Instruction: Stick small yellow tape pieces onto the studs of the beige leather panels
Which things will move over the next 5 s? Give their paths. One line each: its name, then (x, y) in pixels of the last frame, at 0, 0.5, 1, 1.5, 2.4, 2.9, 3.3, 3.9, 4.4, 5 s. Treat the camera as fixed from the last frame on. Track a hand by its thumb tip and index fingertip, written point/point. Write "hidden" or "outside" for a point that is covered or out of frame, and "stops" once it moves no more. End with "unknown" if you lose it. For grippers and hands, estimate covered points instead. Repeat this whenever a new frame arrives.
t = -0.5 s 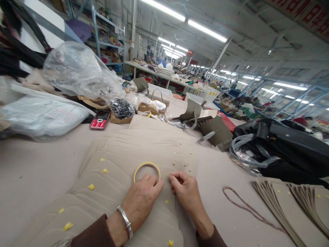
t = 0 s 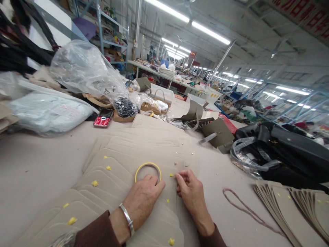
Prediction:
yellow tape roll: (148, 176) (149, 177) (153, 178) (154, 178) (150, 174) (152, 179) (152, 180) (157, 175) (158, 182) (155, 179)
small yellow tape piece: hidden hidden hidden hidden (176, 179) (172, 193) (172, 195) hidden hidden hidden
left hand: (154, 188)/(159, 192) (154, 189)/(160, 192) (165, 189)/(173, 172) (164, 189)/(166, 191) (160, 184)/(162, 188) (161, 191)/(162, 197) (162, 191)/(162, 196) (163, 190)/(167, 194) (167, 194)/(175, 179) (165, 189)/(166, 197)
right hand: (176, 175)/(176, 175) (172, 176)/(169, 178) (174, 187)/(169, 184) (173, 190)/(168, 193) (177, 179)/(175, 181) (174, 195)/(173, 200) (175, 193)/(175, 190) (172, 195)/(172, 205) (175, 192)/(169, 190) (174, 191)/(170, 195)

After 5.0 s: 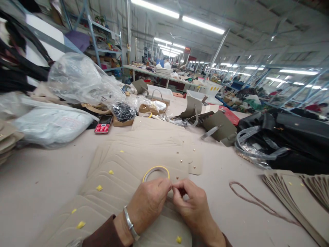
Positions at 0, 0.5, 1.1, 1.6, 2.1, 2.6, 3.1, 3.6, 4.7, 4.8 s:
yellow tape roll: (156, 179) (155, 174) (154, 176) (154, 177) (166, 167) (166, 169) (163, 175) (158, 173) (159, 173) (158, 170)
left hand: (166, 187)/(169, 195) (166, 187)/(167, 192) (162, 189)/(165, 191) (161, 189)/(165, 192) (178, 175)/(185, 165) (175, 181)/(178, 182) (172, 184)/(173, 191) (168, 185)/(169, 188) (171, 187)/(171, 188) (169, 183)/(171, 185)
right hand: (176, 189)/(172, 193) (181, 173)/(180, 177) (178, 176)/(179, 172) (177, 176)/(175, 180) (182, 180)/(177, 178) (184, 180)/(179, 184) (182, 177)/(184, 182) (180, 185)/(180, 192) (177, 190)/(183, 203) (178, 186)/(183, 203)

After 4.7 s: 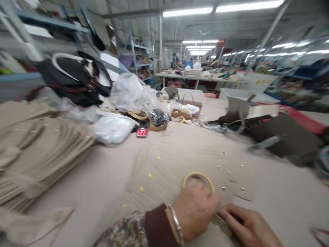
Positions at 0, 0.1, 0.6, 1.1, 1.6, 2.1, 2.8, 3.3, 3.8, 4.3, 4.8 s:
yellow tape roll: (198, 187) (197, 183) (205, 188) (202, 187) (201, 184) (200, 185) (194, 170) (191, 178) (200, 181) (200, 184) (201, 188)
left hand: (215, 209)/(215, 210) (213, 204)/(215, 207) (222, 207)/(229, 194) (216, 204)/(219, 213) (212, 203)/(215, 206) (207, 201)/(214, 207) (204, 186)/(206, 191) (200, 192)/(203, 198) (211, 197)/(223, 181) (211, 200)/(215, 207) (213, 204)/(214, 212)
right hand: (223, 214)/(233, 236) (223, 210)/(233, 235) (229, 208)/(221, 204) (230, 209)/(226, 212) (228, 193)/(226, 197) (228, 193)/(230, 194) (226, 213)/(226, 222) (221, 186)/(221, 185) (225, 200)/(217, 192) (228, 204)/(221, 206) (227, 205)/(229, 213)

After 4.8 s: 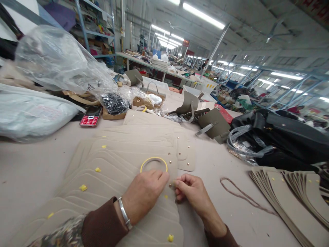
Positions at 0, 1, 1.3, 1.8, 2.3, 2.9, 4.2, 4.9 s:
yellow tape roll: (154, 171) (151, 173) (151, 173) (153, 170) (154, 170) (155, 166) (148, 168) (147, 162)
left hand: (163, 182)/(163, 188) (159, 184)/(162, 189) (160, 184)/(162, 188) (164, 177)/(172, 166) (164, 180)/(169, 176) (161, 179)/(164, 189) (155, 179)/(160, 183) (153, 172)/(160, 173)
right hand: (174, 179)/(175, 185) (173, 186)/(173, 182) (172, 188)/(169, 191) (172, 184)/(171, 190) (173, 180)/(167, 183) (168, 177)/(169, 181) (172, 171)/(174, 170) (172, 185)/(171, 191)

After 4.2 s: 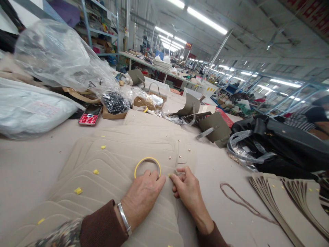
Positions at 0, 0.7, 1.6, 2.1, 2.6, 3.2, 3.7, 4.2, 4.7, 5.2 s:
left hand: (154, 183)/(159, 187) (153, 176)/(159, 177) (150, 178)/(155, 180) (162, 185)/(173, 169) (160, 183)/(163, 188) (158, 183)/(158, 186) (156, 183)/(159, 187) (156, 183)/(159, 186) (159, 177)/(165, 176) (161, 183)/(169, 172)
right hand: (172, 175)/(174, 173) (171, 189)/(170, 197) (171, 195)/(167, 201) (175, 184)/(170, 179) (173, 186)/(166, 189) (171, 180)/(169, 185) (169, 182)/(167, 180) (169, 181)/(166, 186) (168, 184)/(170, 193) (170, 183)/(163, 185)

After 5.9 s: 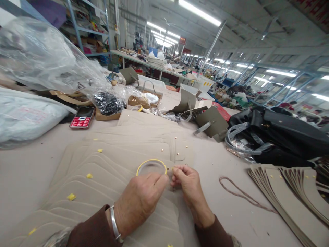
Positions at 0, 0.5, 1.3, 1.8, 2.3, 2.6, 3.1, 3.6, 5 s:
yellow tape roll: (152, 174) (145, 168) (142, 164) (137, 162) (143, 167) (146, 167) (144, 168) (141, 165) (142, 169)
left hand: (160, 181)/(161, 189) (151, 180)/(157, 183) (151, 174)/(154, 176) (144, 172)/(148, 176) (155, 177)/(163, 162) (155, 178)/(160, 173) (156, 177)/(156, 186) (150, 177)/(152, 180) (155, 177)/(164, 165)
right hand: (171, 168)/(171, 172) (167, 167)/(166, 171) (166, 175)/(164, 181) (166, 167)/(166, 168) (164, 176)/(157, 173) (164, 177)/(159, 180) (163, 171)/(164, 176) (162, 176)/(162, 182) (164, 175)/(159, 172)

